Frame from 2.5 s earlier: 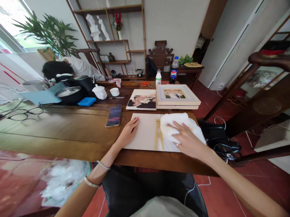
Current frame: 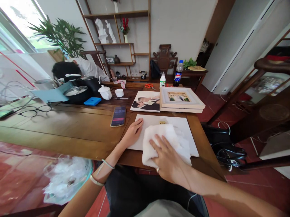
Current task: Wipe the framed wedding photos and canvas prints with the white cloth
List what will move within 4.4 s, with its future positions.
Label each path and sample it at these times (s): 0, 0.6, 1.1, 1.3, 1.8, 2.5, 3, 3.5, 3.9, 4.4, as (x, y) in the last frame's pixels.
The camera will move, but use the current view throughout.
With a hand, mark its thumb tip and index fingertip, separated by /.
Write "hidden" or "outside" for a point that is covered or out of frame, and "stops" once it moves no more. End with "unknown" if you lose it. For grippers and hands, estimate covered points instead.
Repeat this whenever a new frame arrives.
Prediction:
white cloth: (164, 145) (160, 129) (157, 128) (151, 141) (161, 125) (158, 124) (156, 119) (188, 131) (183, 127) (189, 147)
right hand: (155, 167)/(152, 159) (151, 146)/(147, 139) (147, 142)/(144, 136) (144, 161)/(140, 155) (162, 137)/(156, 133) (149, 122)/(150, 124) (145, 115)/(148, 118) (183, 138)/(180, 138) (178, 135)/(178, 133) (201, 160)/(187, 161)

